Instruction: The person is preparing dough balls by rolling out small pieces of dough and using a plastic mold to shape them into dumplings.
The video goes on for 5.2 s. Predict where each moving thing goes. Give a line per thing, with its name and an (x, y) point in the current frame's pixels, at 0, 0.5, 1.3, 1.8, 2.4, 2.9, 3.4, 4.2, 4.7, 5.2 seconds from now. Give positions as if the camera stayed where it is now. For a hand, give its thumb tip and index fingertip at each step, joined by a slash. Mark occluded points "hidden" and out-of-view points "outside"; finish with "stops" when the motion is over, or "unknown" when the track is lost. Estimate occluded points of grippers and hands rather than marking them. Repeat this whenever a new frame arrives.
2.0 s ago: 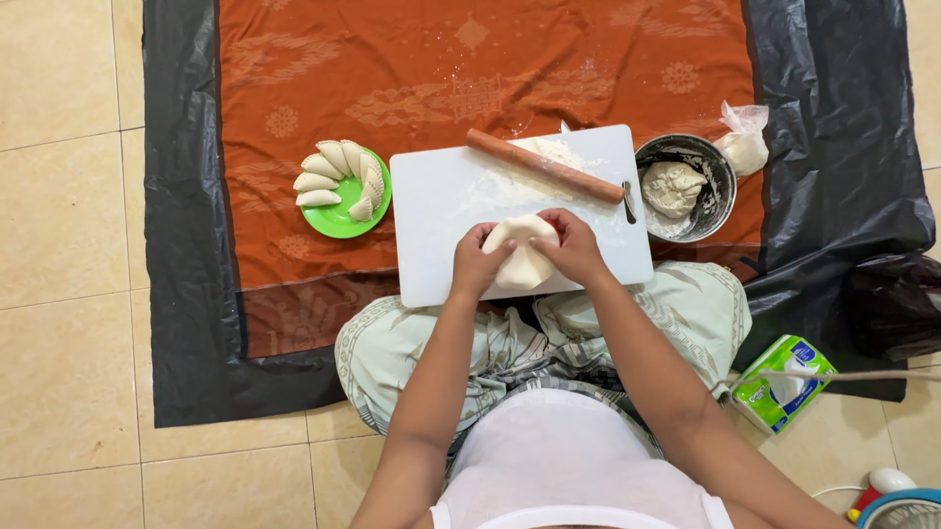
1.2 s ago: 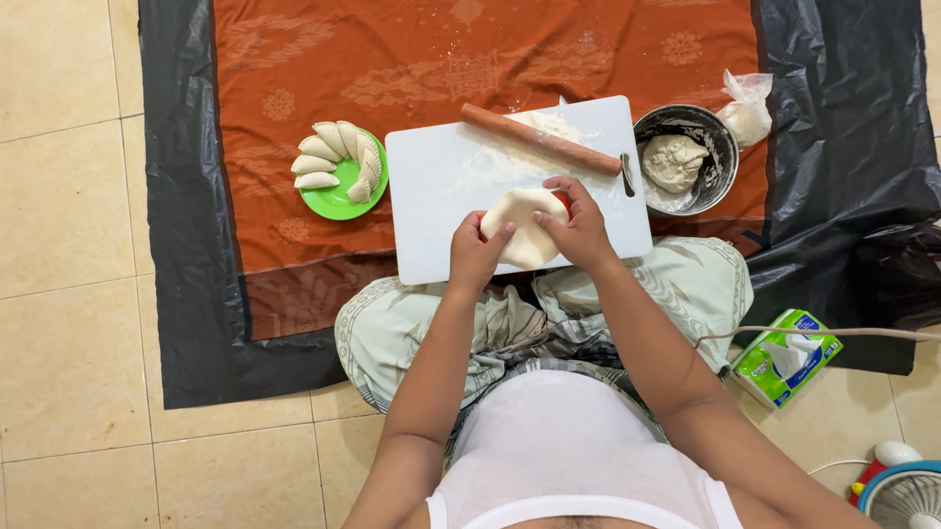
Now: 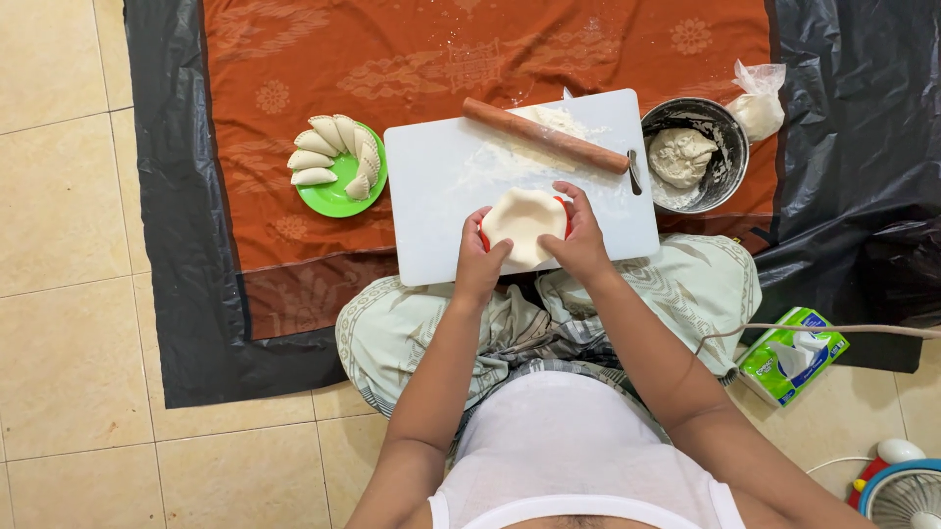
red plastic dumpling mold: (525, 228) (524, 231) (521, 235) (531, 253) (546, 255) (556, 258) (556, 255) (555, 258) (539, 237) (533, 237)
dumpling dough wrapper: (525, 226) (524, 231) (520, 234) (531, 238) (555, 242) (563, 241) (562, 242) (561, 249) (536, 215) (522, 226)
left hand: (507, 241)/(488, 209) (510, 243)/(491, 210) (495, 249)/(488, 218) (548, 264)/(522, 233) (564, 276)/(541, 236) (570, 280)/(549, 243) (565, 270)/(550, 251) (568, 275)/(551, 245) (549, 246)/(526, 217) (540, 240)/(512, 226)
right hand: (544, 240)/(557, 184) (542, 239)/(554, 192) (555, 232)/(556, 192) (573, 210)/(534, 215) (612, 204)/(563, 231) (621, 195)/(576, 230) (607, 196)/(574, 230) (600, 241)/(555, 231) (597, 195)/(546, 209) (588, 193)/(540, 212)

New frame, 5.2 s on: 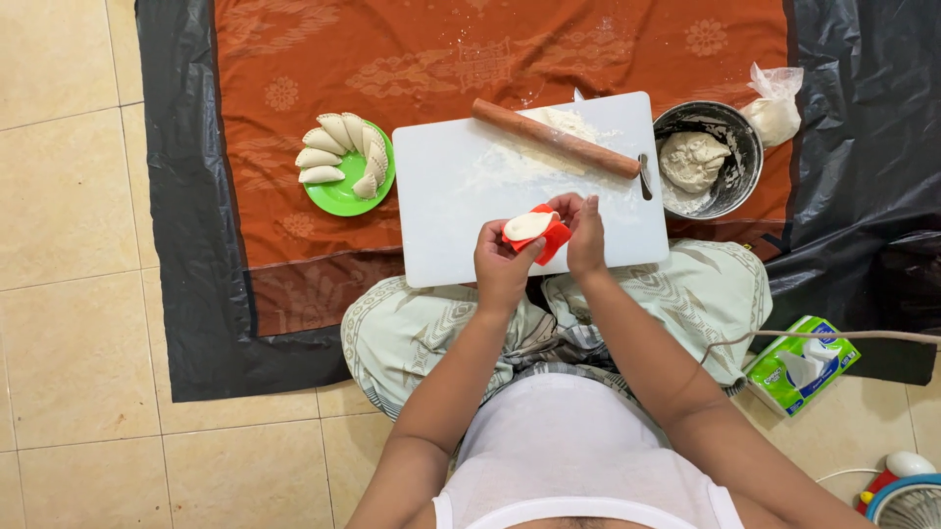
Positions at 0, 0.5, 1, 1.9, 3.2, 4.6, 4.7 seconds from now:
red plastic dumpling mold: (540, 238) (546, 243) (528, 247) (472, 218) (490, 233) (534, 215) (534, 215)
small dough scrap: hidden hidden hidden (556, 209) (570, 188) stops
left hand: (546, 241)/(518, 226) (564, 254)/(535, 237) (538, 262)/(529, 240) (473, 226)/(456, 214) (476, 236)/(472, 216) (522, 210)/(519, 199) (524, 212)/(519, 199)
right hand: (595, 194)/(546, 213) (600, 197)/(556, 224) (526, 260)/(522, 217) (579, 205)/(585, 198) (538, 232)/(531, 215) (544, 227)/(556, 231) (543, 226)/(556, 231)

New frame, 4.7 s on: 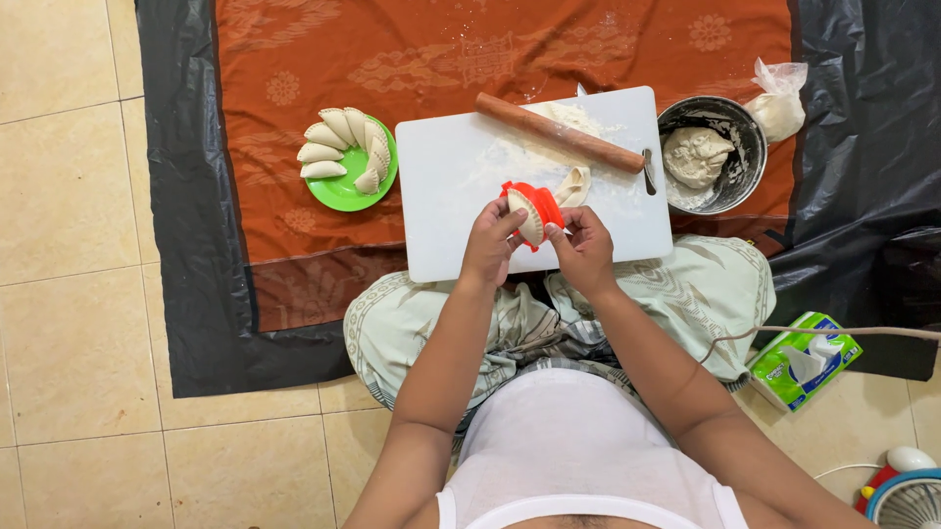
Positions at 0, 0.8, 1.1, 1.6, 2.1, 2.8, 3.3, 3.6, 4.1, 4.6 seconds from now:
red plastic dumpling mold: (537, 213) (522, 215) (515, 223) (509, 229) (506, 225) (508, 225) (517, 227) (519, 230) (424, 150) (436, 149)
dumpling dough wrapper: (525, 216) (462, 230) (363, 205) (365, 177) stops
small dough scrap: (573, 185) (573, 185) (573, 185) (573, 185) (573, 185) (573, 185) (573, 185) (573, 185) (573, 185) (556, 199)
left hand: (527, 210)/(521, 197) (463, 214)/(462, 203) (359, 184)/(355, 185) (360, 169)/(359, 165) (370, 179)/(350, 161) (360, 194)/(349, 168) (459, 197)/(451, 177) (503, 218)/(501, 200) (406, 145)/(396, 141) (559, 222)/(550, 187)
right hand: (546, 224)/(559, 229) (547, 219)/(556, 220) (546, 225)/(554, 226) (544, 234)/(553, 233) (541, 231)/(549, 229) (543, 228)/(552, 227) (550, 226)/(556, 225) (554, 227)/(558, 222) (580, 229)/(587, 220) (579, 209)/(576, 186)

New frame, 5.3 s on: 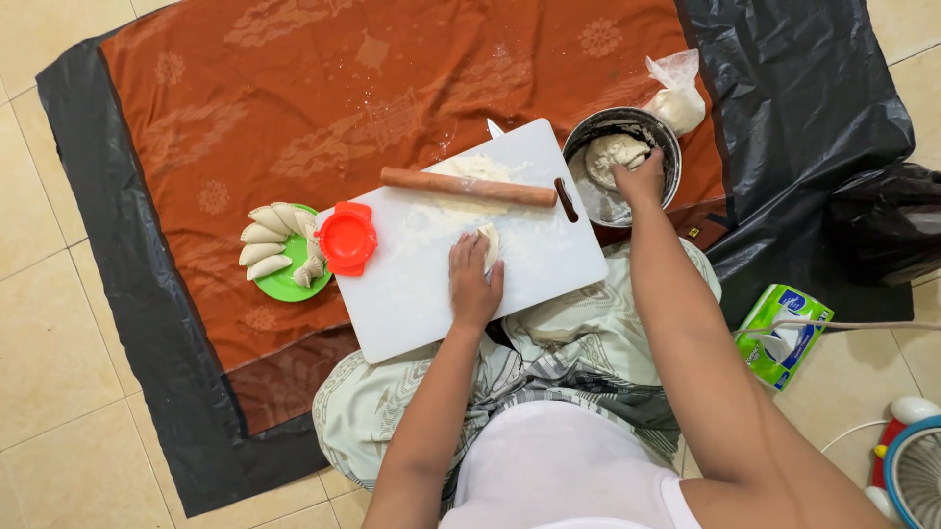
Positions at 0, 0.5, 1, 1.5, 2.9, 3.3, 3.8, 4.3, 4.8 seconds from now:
large dough lump: (615, 157) (600, 173) (591, 175) (587, 185) hidden (602, 182) (602, 183) (593, 194) (598, 186)
metal mixing bowl: (622, 168) (618, 184) (614, 186) (612, 197) (610, 193) (614, 194) (611, 194) (616, 188) (617, 189)
right hand: (615, 163)/(654, 148) (598, 178)/(625, 161) (591, 190)/(607, 166) (586, 199)/(592, 168) (581, 215)/(577, 196) (587, 186)/(607, 154) (589, 190)/(619, 163) (603, 189)/(601, 171) (586, 200)/(579, 176)

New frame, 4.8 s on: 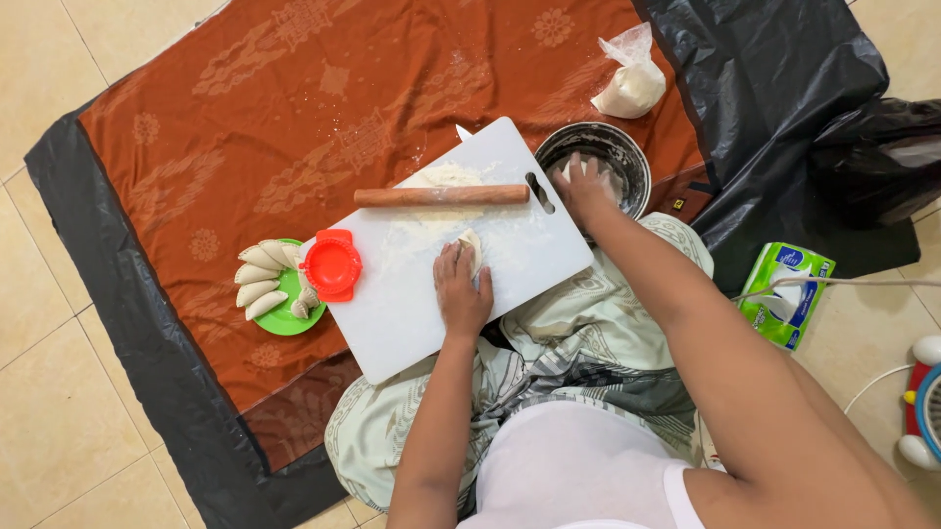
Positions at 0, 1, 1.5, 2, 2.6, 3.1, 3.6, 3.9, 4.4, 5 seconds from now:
large dough lump: (576, 176) (563, 174) (571, 174) (565, 187) (569, 195) (567, 201) (582, 174) (577, 172) (578, 190) (577, 190)
right hand: (566, 192)/(556, 170) (556, 194)/(575, 159) (580, 188)/(573, 151) (560, 190)/(569, 176) (559, 193)/(576, 172) (568, 206)/(574, 181) (571, 188)/(593, 153) (572, 166)/(583, 150) (577, 179)/(582, 162) (585, 178)/(588, 159)

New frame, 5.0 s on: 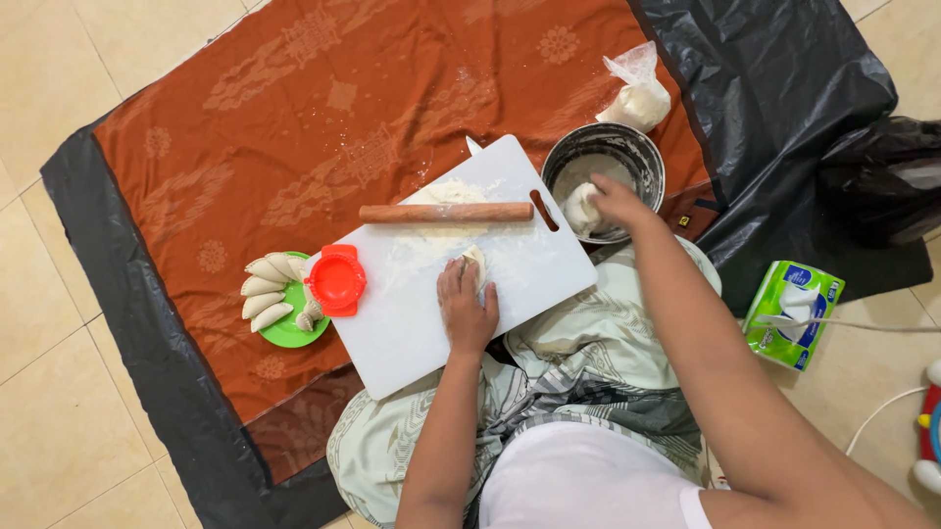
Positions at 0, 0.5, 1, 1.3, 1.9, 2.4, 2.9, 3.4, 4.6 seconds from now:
right hand: (590, 196)/(593, 177) (584, 202)/(587, 182) (570, 223)/(575, 178) (576, 233)/(586, 203) (586, 212)/(599, 179) (592, 203)/(594, 181) (591, 228)/(586, 176) (584, 214)/(582, 187) (597, 195)/(596, 177)

